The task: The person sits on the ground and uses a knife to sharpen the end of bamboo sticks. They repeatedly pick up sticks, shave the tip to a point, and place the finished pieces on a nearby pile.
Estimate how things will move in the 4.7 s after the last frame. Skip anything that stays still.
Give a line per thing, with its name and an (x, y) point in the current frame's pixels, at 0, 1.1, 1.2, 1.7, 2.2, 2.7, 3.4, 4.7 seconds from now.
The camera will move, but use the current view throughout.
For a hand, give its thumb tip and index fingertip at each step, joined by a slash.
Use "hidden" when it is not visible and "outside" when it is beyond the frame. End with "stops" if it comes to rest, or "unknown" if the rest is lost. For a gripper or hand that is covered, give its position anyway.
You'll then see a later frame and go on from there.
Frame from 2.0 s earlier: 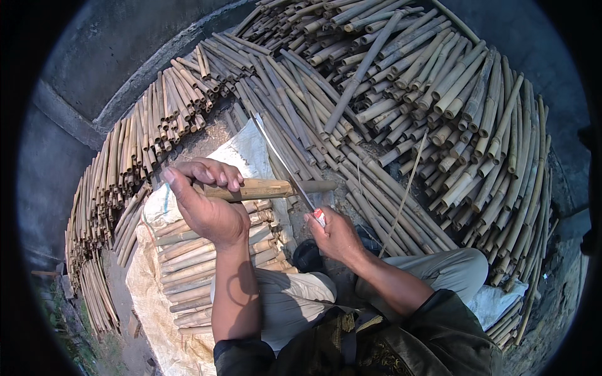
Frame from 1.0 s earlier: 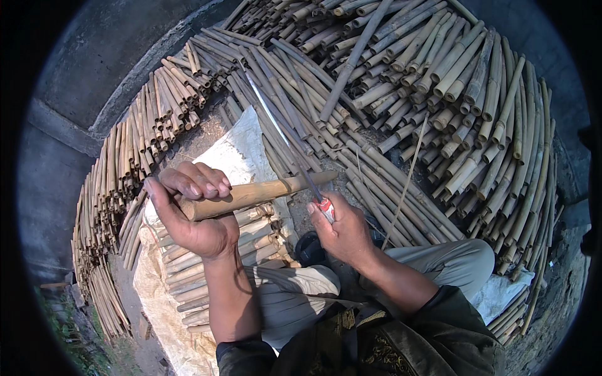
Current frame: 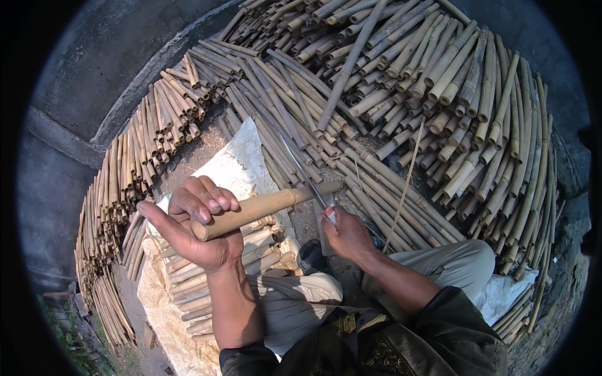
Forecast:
long knife with red and white handle: (309, 180) (292, 176) (291, 174) (292, 153) (304, 180) (341, 189) hidden hidden
yellowish bamboo stick: (270, 203) (272, 206) (272, 206) (267, 206) (263, 201) (214, 232) hidden hidden
left hand: (138, 210)/(201, 221) (149, 198)/(207, 227) (149, 198)/(207, 227) (152, 192)/(204, 224) (149, 186)/(196, 216) (94, 239)/(111, 240) (172, 187)/(183, 176) (153, 220)/(164, 220)
right hand: (320, 218)/(328, 219) (318, 227)/(323, 218) (318, 227)/(324, 217) (319, 225)/(325, 221) (325, 221)/(334, 218) (343, 211)/(345, 188) (269, 240)/(267, 224) (257, 195)/(261, 188)

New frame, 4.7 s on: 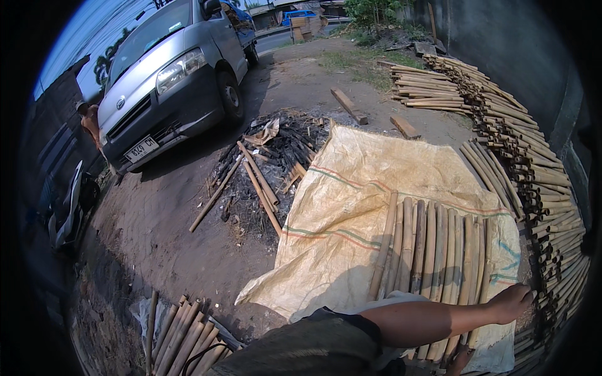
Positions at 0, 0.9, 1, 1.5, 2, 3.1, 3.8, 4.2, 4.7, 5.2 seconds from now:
left hand: (530, 296)/(522, 300) (522, 262)/(515, 272) (523, 267)/(516, 278) (530, 307)/(521, 320) (537, 346)/(526, 354) unknown
right hand: (465, 342)/(466, 343) (465, 349)/(465, 352) (465, 352)/(464, 356) outside unknown

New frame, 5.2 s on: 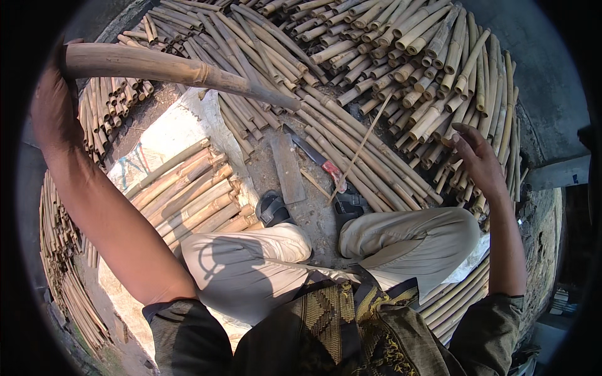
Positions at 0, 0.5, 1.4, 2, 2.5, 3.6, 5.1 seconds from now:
long knife with red and white handle: (315, 157) (312, 155) (309, 153) (316, 135) (223, 93) (245, 127) (252, 134)
gray-brown bamboo stick: (196, 76) (180, 132) (168, 142) (174, 128) (171, 136) (185, 154) (196, 162)
right hand: (466, 148)/(461, 133) (337, 185)/(341, 176) (330, 175)/(333, 170) (327, 156)/(332, 155) (269, 187)/(274, 169) (274, 186)/(276, 176) (275, 188)/(283, 189)

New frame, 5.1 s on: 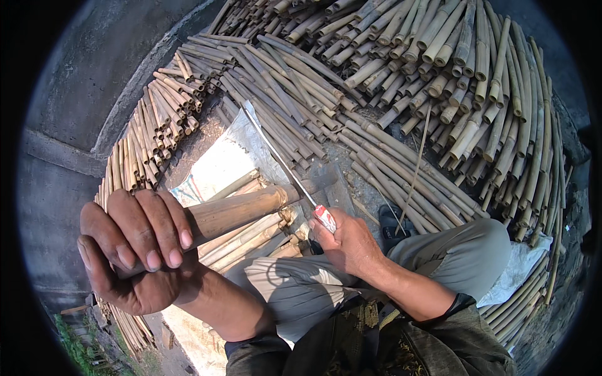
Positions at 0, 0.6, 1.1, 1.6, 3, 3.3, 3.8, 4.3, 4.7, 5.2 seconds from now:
long knife with red and white handle: (292, 176) (267, 178) (264, 176) (245, 175) (241, 192) (261, 185) (284, 196) (343, 194) (326, 209) (326, 209)
gray-brown bamboo stick: (240, 209) (248, 214) hidden hidden (256, 221) (260, 225) (262, 222) (212, 156) (189, 190) (235, 271)
right hand: (313, 228)/(321, 227) (310, 233)/(318, 230) (302, 230)/(307, 224) (300, 234)/(307, 228) (305, 243)/(313, 237) (311, 242)/(316, 233) (317, 235)/(324, 230) (354, 219)/(362, 216) (337, 182)/(330, 167) (441, 370)/(205, 346)

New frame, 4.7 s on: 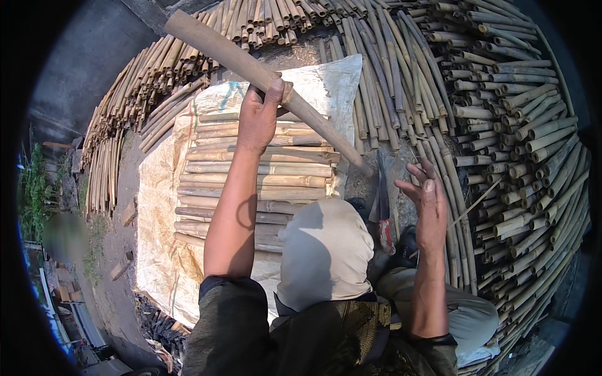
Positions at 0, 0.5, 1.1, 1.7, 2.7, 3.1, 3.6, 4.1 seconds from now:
gray-brown bamboo stick: (277, 90) (243, 193) (247, 190) hidden hidden hidden hidden hidden
thin pale bamboo stick: hidden hidden hidden (521, 38) (501, 15) (518, 42) (559, 73) (559, 73)
tan hollow bamboo stick: hidden hidden hidden hidden (505, 24) (505, 24) (509, 27) (522, 64)
left hand: (276, 84)/(279, 79) (180, 181)/(191, 182) (216, 182)/(198, 186) (221, 183)/(216, 189) (277, 152)/(269, 154) (283, 146)/(273, 147) (285, 140)/(273, 138) (290, 133)/(278, 127)

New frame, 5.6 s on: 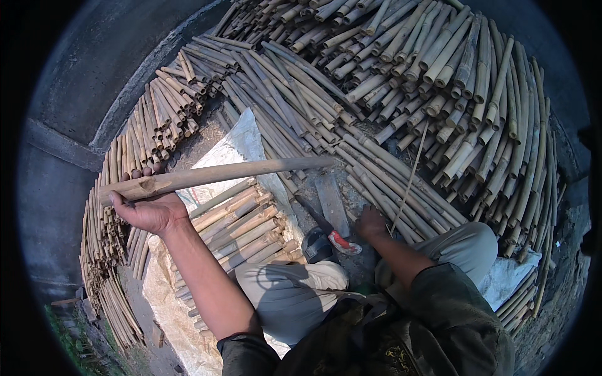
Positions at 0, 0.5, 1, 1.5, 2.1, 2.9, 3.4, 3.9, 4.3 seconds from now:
long knife with red and white handle: (325, 226) (316, 224) (320, 222) (347, 130) (293, 108) (313, 130) (295, 90) (282, 109) (280, 105)
tan hollow bamboo stick: (221, 173) (247, 152) (253, 147) (265, 136) (275, 127) (289, 131) (285, 133) (279, 137) (291, 140)
left hand: (112, 193)/(128, 175) (149, 155)/(163, 135) (174, 138)/(175, 126) (203, 130)/(203, 122) (249, 131)/(243, 120) (255, 135)/(249, 125) (244, 136)/(238, 126) (234, 140)/(220, 136) (235, 150)/(223, 144)
right hand: (358, 221)/(368, 210) (327, 246)/(343, 221) (330, 248)/(336, 234) (374, 218)/(375, 200) (319, 173)/(327, 167) (329, 177)/(339, 173) (327, 178)/(334, 166) (323, 184)/(326, 173) (322, 188)/(323, 176)

